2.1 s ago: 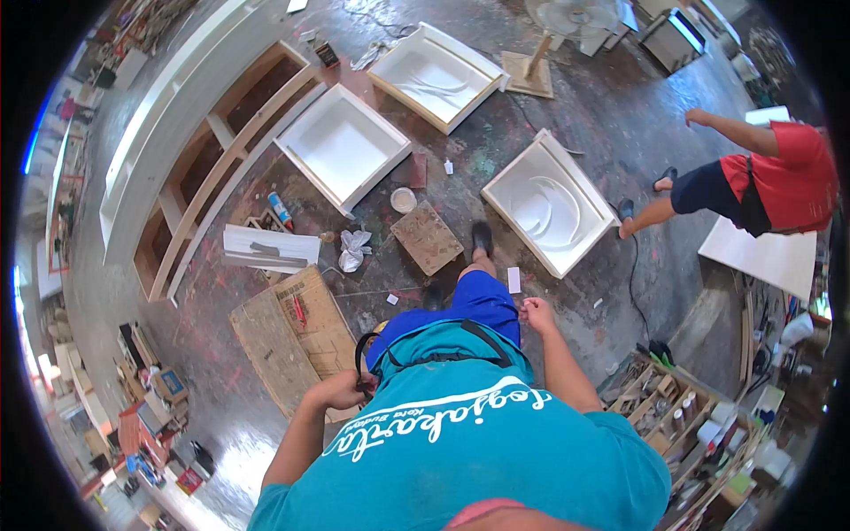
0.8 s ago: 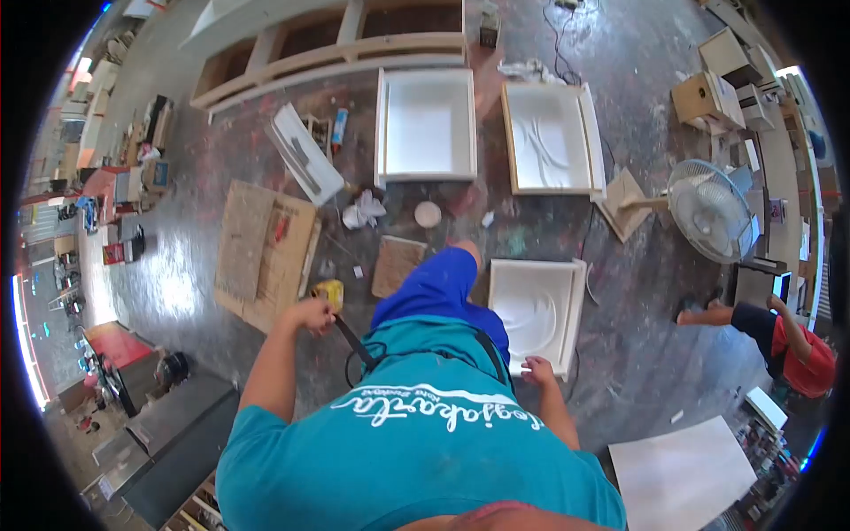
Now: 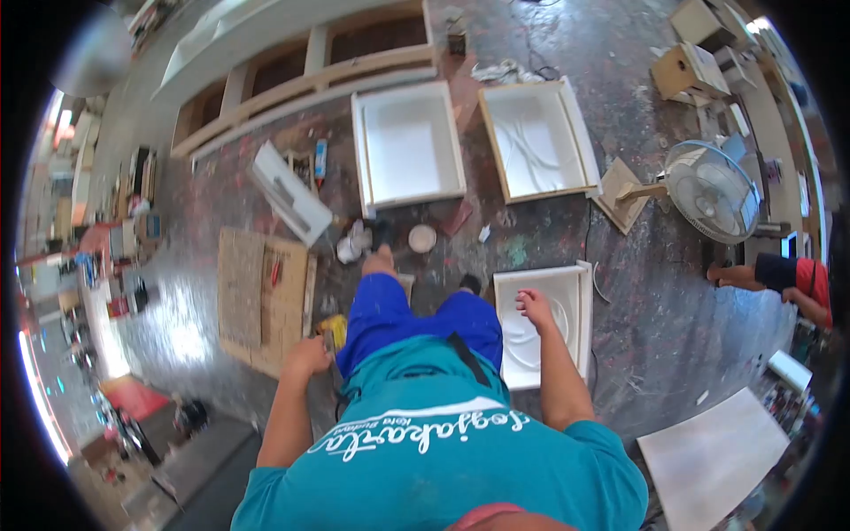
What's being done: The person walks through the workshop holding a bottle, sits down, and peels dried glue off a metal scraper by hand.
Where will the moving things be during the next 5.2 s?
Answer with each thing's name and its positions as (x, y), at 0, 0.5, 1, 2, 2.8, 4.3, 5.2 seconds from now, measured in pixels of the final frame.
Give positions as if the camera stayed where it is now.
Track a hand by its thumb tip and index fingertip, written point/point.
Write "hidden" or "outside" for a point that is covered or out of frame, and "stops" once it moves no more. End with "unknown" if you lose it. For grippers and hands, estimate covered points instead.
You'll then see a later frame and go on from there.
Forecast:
white drawer with loose curved strips inside: (538, 139) (538, 139) (538, 139) (538, 139) (538, 139) (530, 175) (528, 182)
left hand: (330, 356)/(322, 350) (475, 227)/(459, 212) (437, 244)/(435, 239) (387, 286)/(394, 282) (423, 223)/(428, 215) (428, 232)/(437, 222) (428, 241)/(437, 230)
right hand: (521, 294)/(518, 292) (452, 242)/(455, 241) (442, 246)/(447, 238) (430, 248)/(436, 240) (438, 236)/(442, 226) (500, 223)/(510, 220) (483, 186)/(496, 188)

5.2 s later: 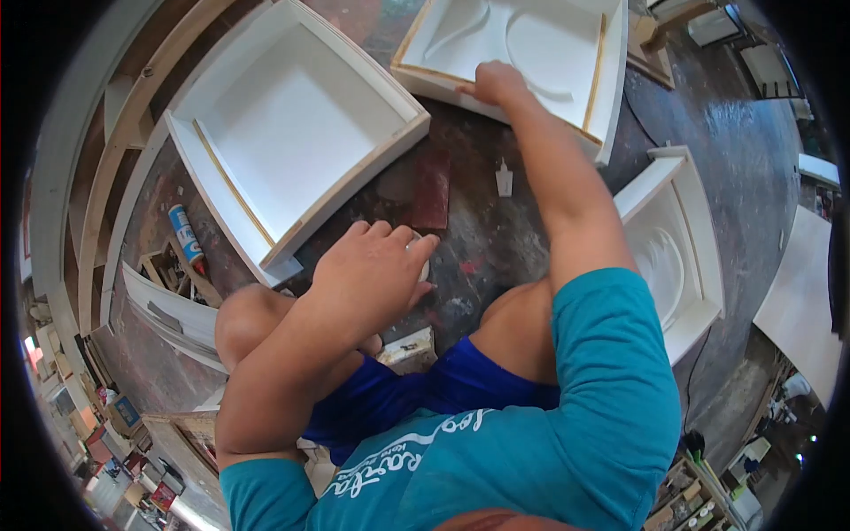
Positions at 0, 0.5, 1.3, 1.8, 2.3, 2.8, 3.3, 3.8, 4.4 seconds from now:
white drawer with loose curved strips inside: (518, 60) (514, 52) (505, 53) (495, 84) (495, 77) stops
left hand: (423, 285)/(428, 240) (413, 300)/(416, 264) (430, 445)/(357, 449) (311, 505)/(249, 482) (313, 489)/(274, 461) (334, 434)/(291, 420) (394, 427)/(342, 404) (497, 458)/(480, 446) outside
right hand: (458, 90)/(484, 83) (549, 127)/(571, 130) (510, 154)/(527, 147) (440, 185)/(463, 176) (430, 180)/(446, 168) (362, 238)/(392, 226) (539, 408)/(533, 400) (498, 428)/(515, 403) (496, 428)/(527, 393)

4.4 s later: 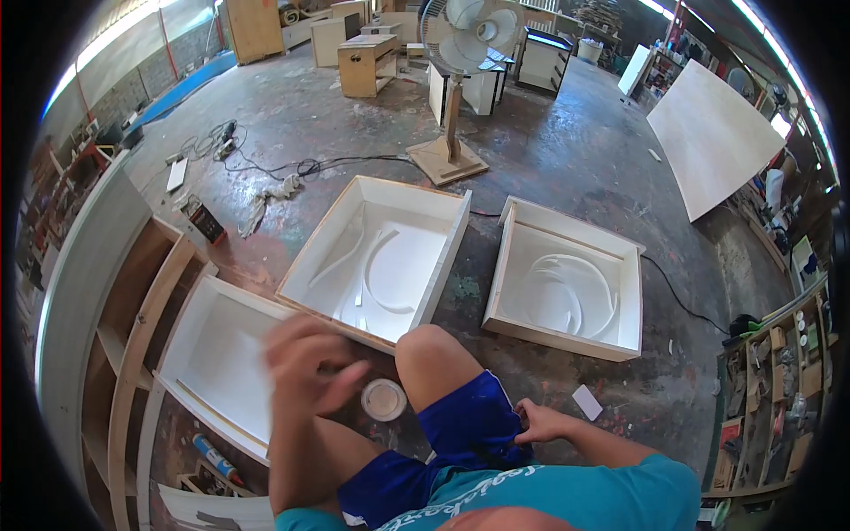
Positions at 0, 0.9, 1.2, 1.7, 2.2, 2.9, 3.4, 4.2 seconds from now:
plastic bottle of amber liquid: (289, 495) (289, 495) (289, 495) (289, 495) (289, 495) (289, 495) (289, 495) (308, 491)
left hand: (369, 363)/(331, 353) (236, 333)/(230, 314) (269, 315)/(260, 296) (266, 327)/(256, 305) (259, 338)/(247, 314) unknown
right hand: (513, 444)/(519, 411) (514, 443)/(515, 407) (513, 446)/(515, 409) (512, 444)/(515, 407) (513, 444)/(512, 406) (508, 377)/(498, 356) (404, 334)/(393, 319) (407, 356)/(402, 345)

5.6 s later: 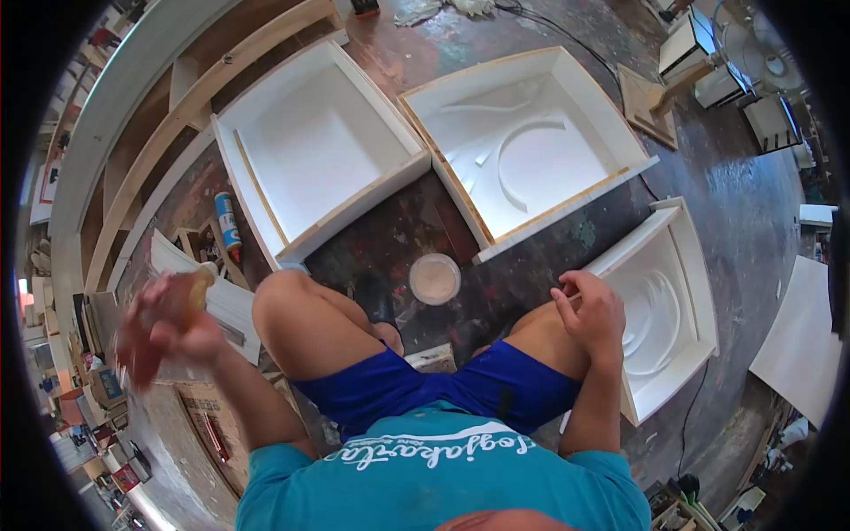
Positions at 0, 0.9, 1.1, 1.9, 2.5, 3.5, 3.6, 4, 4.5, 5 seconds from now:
plastic bottle of amber liquid: (162, 323) (115, 297) (104, 311) (180, 398) (190, 418) (167, 475) (168, 476) (169, 477) (172, 480) outside
left hand: (154, 336)/(132, 300) (78, 370)/(77, 308) (76, 393)/(64, 329) (177, 440)/(178, 374) (179, 444)/(189, 401) (146, 489)/(152, 491) (145, 492)/(151, 494) (147, 492)/(154, 495) (148, 494)/(152, 499) outside
right hand: (560, 292)/(568, 281) (531, 274)/(538, 265) (531, 276)/(539, 267) (476, 263)/(496, 249) (494, 251)/(507, 245) (508, 252)/(519, 246) (506, 252)/(517, 246) (506, 251)/(516, 245) (505, 251)/(517, 242) (481, 265)/(479, 240)

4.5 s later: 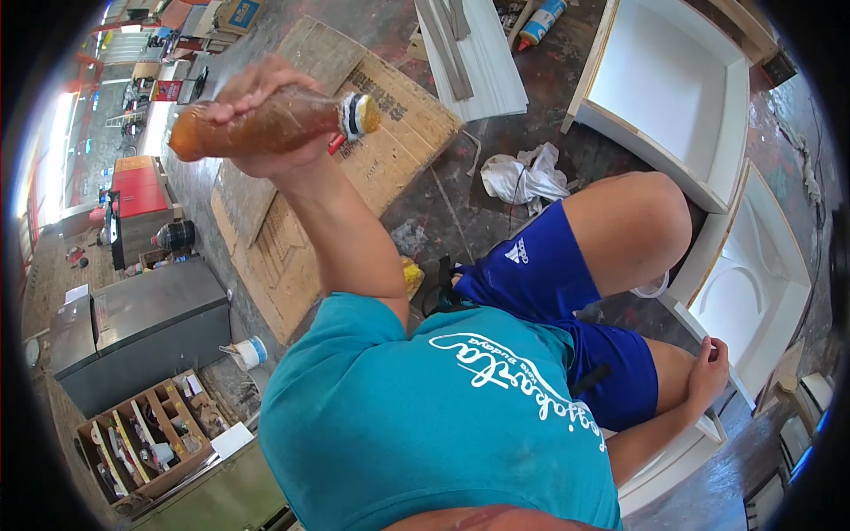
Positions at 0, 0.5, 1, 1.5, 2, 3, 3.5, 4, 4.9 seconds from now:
white drawer with loose curved strips inside: (742, 281) (742, 281) (742, 281) (742, 281) (742, 281) (749, 313) (762, 300) (764, 340) (756, 301)
plastic bottle of amber liquid: (271, 125) (184, 326) (202, 327) (291, 214) (655, 160) (721, 146) (723, 160) (722, 147) (722, 133)
left hand: (206, 112)/(207, 122) (141, 341)/(145, 338) (167, 340)/(172, 336) (244, 197)/(255, 202) (657, 93)/(674, 112) (734, 106)/(749, 143) (721, 104)/(746, 147) (710, 90)/(737, 134) (700, 96)/(732, 146)
right hand: (708, 339)/(711, 342) (690, 321)/(703, 309) (688, 326)/(704, 314) (698, 358)/(704, 362) (696, 402)/(695, 406) (686, 311)/(696, 306) (733, 384)/(771, 377) (760, 416)/(796, 399) (709, 277)/(738, 261)

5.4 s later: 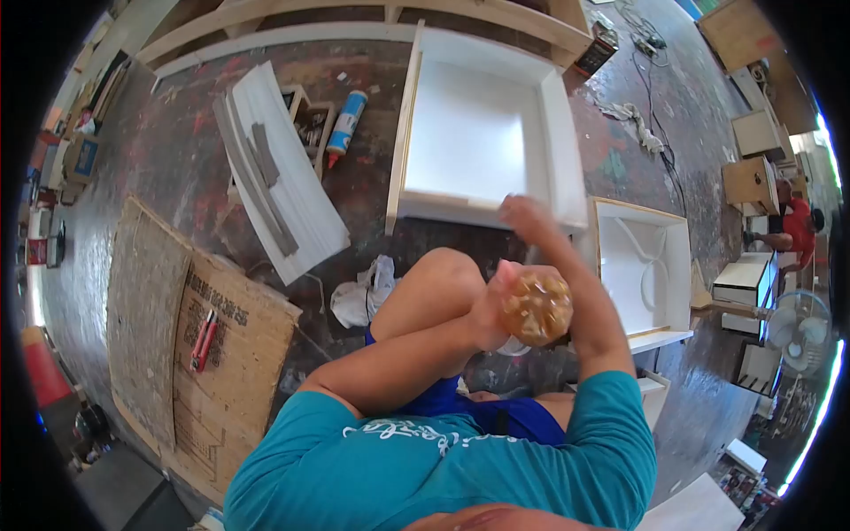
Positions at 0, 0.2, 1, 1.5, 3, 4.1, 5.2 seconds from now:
empty white drawer: (485, 133) (494, 113) (486, 144) (493, 144) (483, 140) stops
plastic bottle of amber liquid: (537, 308) (544, 328) (533, 321) (585, 255) outside outside hidden
left hand: (487, 257)/(563, 298) (505, 278)/(568, 324) (495, 270)/(557, 318) (584, 226)/(592, 252) outside outside unknown
right hand: (504, 214)/(508, 206) (539, 154)/(549, 137) (498, 221)/(501, 213) (517, 237)/(523, 229) (744, 427)/(736, 423) outside outside

